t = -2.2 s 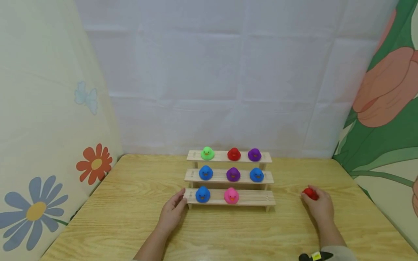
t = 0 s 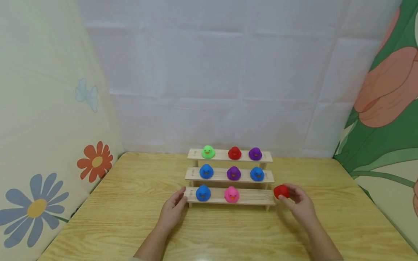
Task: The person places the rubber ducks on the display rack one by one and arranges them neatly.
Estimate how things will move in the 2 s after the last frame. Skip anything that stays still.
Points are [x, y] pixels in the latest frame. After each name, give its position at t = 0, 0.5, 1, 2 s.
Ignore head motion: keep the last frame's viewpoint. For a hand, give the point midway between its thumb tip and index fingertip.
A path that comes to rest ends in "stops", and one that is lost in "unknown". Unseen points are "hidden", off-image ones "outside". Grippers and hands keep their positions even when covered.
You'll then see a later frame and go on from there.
red rubber duck: [281, 192] [269, 194] [261, 194] [257, 194]
right hand: [266, 188] [253, 190] [245, 191] [242, 192]

